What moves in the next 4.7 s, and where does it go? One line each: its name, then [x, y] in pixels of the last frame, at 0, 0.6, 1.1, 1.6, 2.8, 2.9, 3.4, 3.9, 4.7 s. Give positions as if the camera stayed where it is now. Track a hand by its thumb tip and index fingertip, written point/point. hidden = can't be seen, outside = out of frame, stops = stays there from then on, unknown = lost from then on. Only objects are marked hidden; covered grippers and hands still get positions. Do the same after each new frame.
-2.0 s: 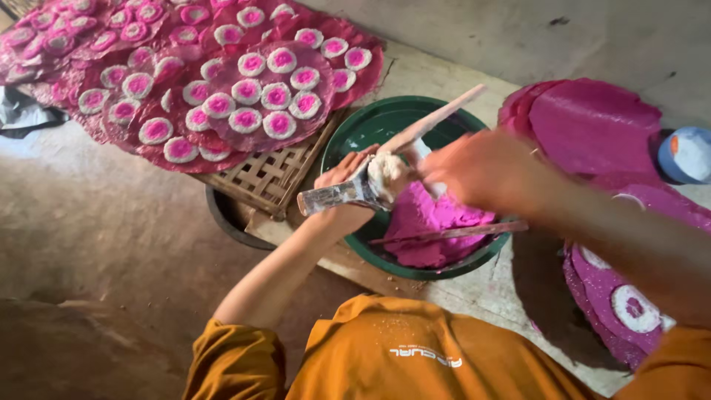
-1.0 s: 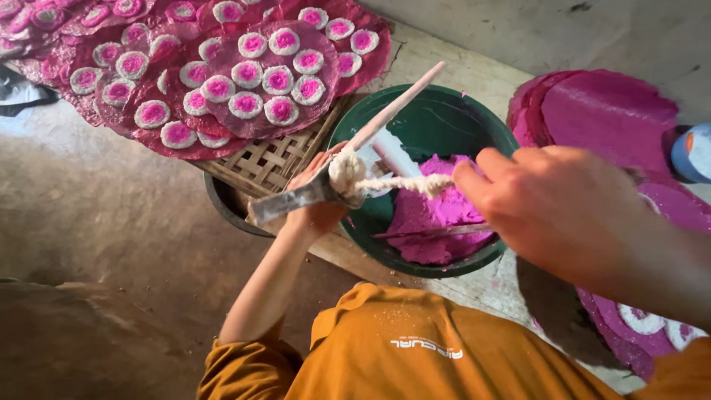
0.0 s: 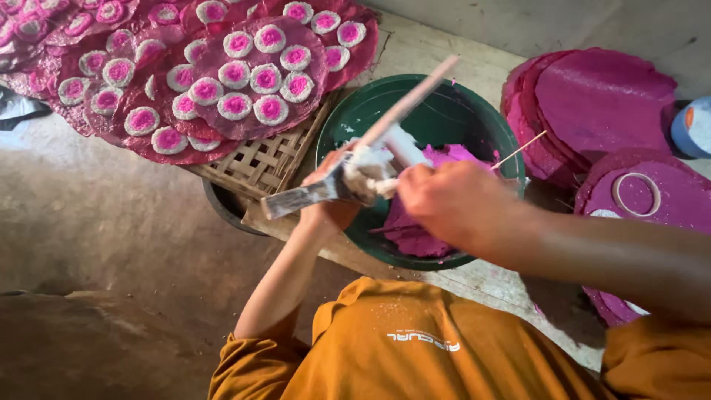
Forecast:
wooden dough press with brass nozzle: [361, 170] [320, 132] [286, 111] [399, 169] [710, 328] outside outside outside [622, 241]
wooden stick for white dough: [391, 186] [400, 175] [402, 166] [435, 195] stops
thin ring mould: [637, 194] [637, 194] [637, 194] [637, 194] [637, 194] [637, 194] [637, 194] [586, 266] [592, 261]
round pink sheets with white dough rings: [650, 222] [650, 222] [650, 222] [650, 222] [650, 222] [682, 286] [673, 283] [642, 270] [642, 270]
left hand: [370, 169]/[367, 144] [354, 146]/[338, 113] [307, 118]/[295, 99] [396, 222]/[403, 193] [582, 211]/[579, 185] [542, 187]/[536, 175] [534, 279]/[503, 233] [587, 286]/[573, 217] [550, 170]/[565, 175]
right hand: [417, 195]/[415, 179] [431, 202]/[421, 178] [425, 185]/[418, 167] [416, 164]/[418, 142] outside/[677, 353] outside/[697, 359] outside outside/[678, 335] [673, 265]/[644, 296]

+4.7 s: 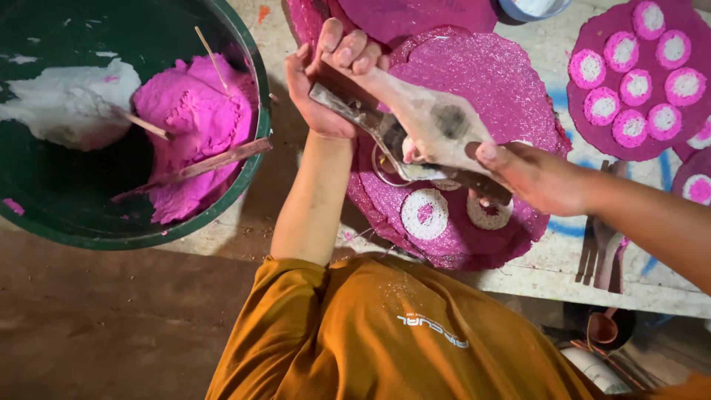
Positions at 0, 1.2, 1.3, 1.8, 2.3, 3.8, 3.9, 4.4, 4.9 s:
wooden dough press with brass nozzle: [424, 131] [488, 142] [532, 142] [619, 185] [625, 178] [459, 73] [455, 68] [467, 98] [603, 142]
thin ring mould: [391, 167] [391, 167] [391, 167] [404, 164] [420, 110] [420, 114] [420, 114] [420, 114] [427, 123]
left hand: [307, 53]/[327, 56] [376, 104]/[396, 70] [393, 145]/[388, 84] [401, 194]/[390, 119] [414, 147]/[400, 63] outside/[384, 9] outside/[376, 2] [375, 17]/[401, 30] [417, 126]/[409, 75]
right hand: [483, 147]/[474, 184] [548, 172]/[520, 196] [598, 182]/[537, 193] [677, 255]/[600, 179] [684, 255]/[599, 182] [493, 89]/[510, 124] [484, 87]/[493, 114] [512, 112]/[519, 153] [644, 195]/[561, 186]

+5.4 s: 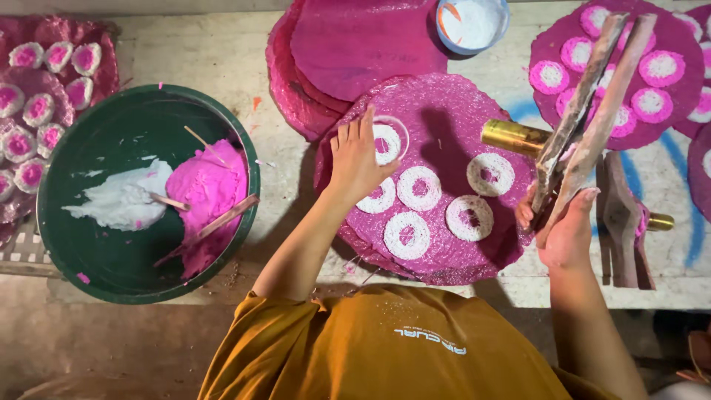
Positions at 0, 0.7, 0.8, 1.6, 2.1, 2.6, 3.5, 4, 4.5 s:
wooden dough press with brass nozzle: [569, 144] [596, 175] [557, 155] [467, 131] [488, 97] [449, 226] [446, 239] [441, 235] [439, 236]
thin ring mould: [384, 140] [441, 146] stops
left hand: [396, 163]/[367, 103] [455, 152]/[437, 100] [463, 134]/[452, 97] [405, 76]/[407, 99] [438, 109]/[447, 116] [469, 251]/[495, 218] [379, 262]/[409, 250] [411, 272]/[423, 260] [410, 274]/[430, 263]
right hand: [604, 192]/[535, 190] [626, 219]/[557, 213] [589, 192]/[541, 210] [494, 136]/[509, 155] [532, 120]/[527, 150] [509, 255]/[528, 221] [588, 210]/[586, 211] [538, 277]/[544, 295] [569, 265]/[535, 290]

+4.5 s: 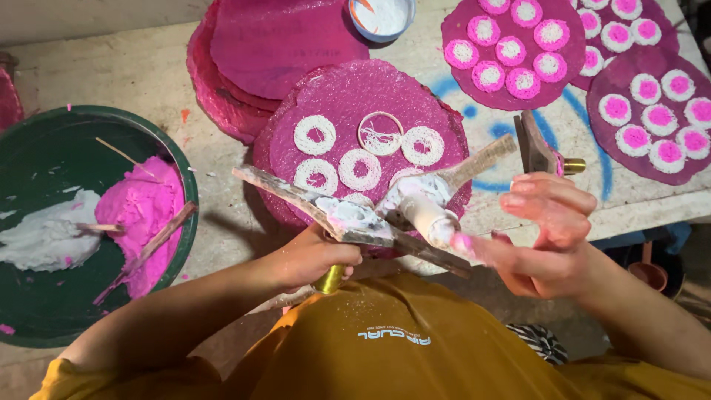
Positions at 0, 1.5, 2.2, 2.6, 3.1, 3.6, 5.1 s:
wooden dough press with brass nozzle: [380, 217] [298, 155] [249, 201] [220, 214] [219, 222] [212, 202] outside
wooden stick for white dough: [100, 228] [100, 228] [100, 228] [100, 228] [100, 228] [100, 228] [101, 197]
scrap of white dough strands: [379, 139] [379, 139] [375, 135] [378, 131] [377, 120] [165, 244] hidden
left hand: [358, 258]/[376, 244] [303, 218]/[313, 196] [264, 255]/[264, 232] [243, 261]/[243, 225] [246, 267]/[243, 242] [225, 220]/[197, 202] outside
right hand: [489, 221]/[458, 248] [544, 262]/[500, 251] [386, 147]/[377, 136] [401, 135]/[402, 129] [386, 128]/[391, 120] [297, 210]/[255, 203] [126, 188]/[131, 183]

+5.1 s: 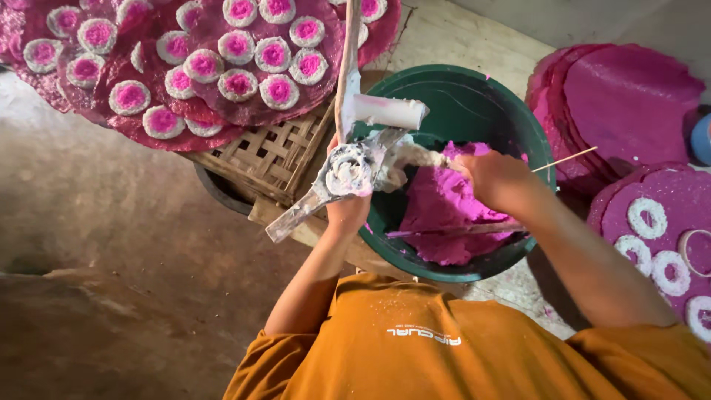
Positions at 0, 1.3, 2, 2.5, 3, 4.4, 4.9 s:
wooden dough press with brass nozzle: [350, 150] [404, 165] [393, 177] [394, 177] [394, 180] [332, 133] [314, 120]
wooden stick for white dough: [431, 160] [440, 171] [431, 199] [422, 204] [417, 207] [420, 148] [459, 109]
left hand: [372, 163]/[348, 131] [412, 193]/[400, 134] [393, 189]/[390, 149] [414, 204]/[408, 155] [413, 192]/[405, 145] [366, 141]/[347, 114] [323, 170]/[325, 144]
right hand: [469, 171]/[465, 167] [474, 183]/[471, 174] [461, 212]/[452, 199] [453, 210]/[452, 200] [439, 207]/[439, 193] [438, 183]/[428, 168] [478, 146]/[475, 134]

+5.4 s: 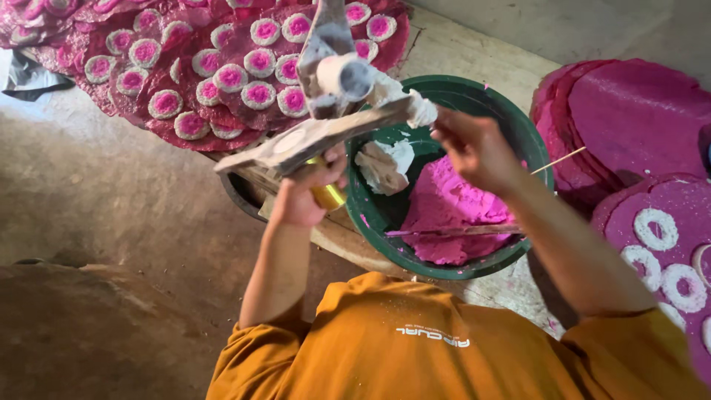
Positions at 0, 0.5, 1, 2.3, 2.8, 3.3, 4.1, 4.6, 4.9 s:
wooden dough press with brass nozzle: [313, 120] [356, 94] [243, 90] outside outside outside outside [683, 253] [683, 260]
wooden stick for white dough: [417, 109] [415, 125] [410, 133] [370, 149] stops
round pink sheets with white dough rings: [667, 267] [667, 267] [667, 267] [667, 267] [667, 267] [604, 275] [628, 301] stops
left hand: [328, 176]/[329, 139] [382, 142]/[379, 126] [285, 129]/[276, 113] outside/[697, 388] [651, 263]/[666, 231] [519, 216]/[512, 203] outside [627, 161]/[645, 166] [619, 168]/[633, 176]
right hand: [437, 135]/[426, 108] [424, 146]/[420, 129] [440, 153]/[431, 136] outside outside outside outside outside/[694, 302] outside/[695, 325]

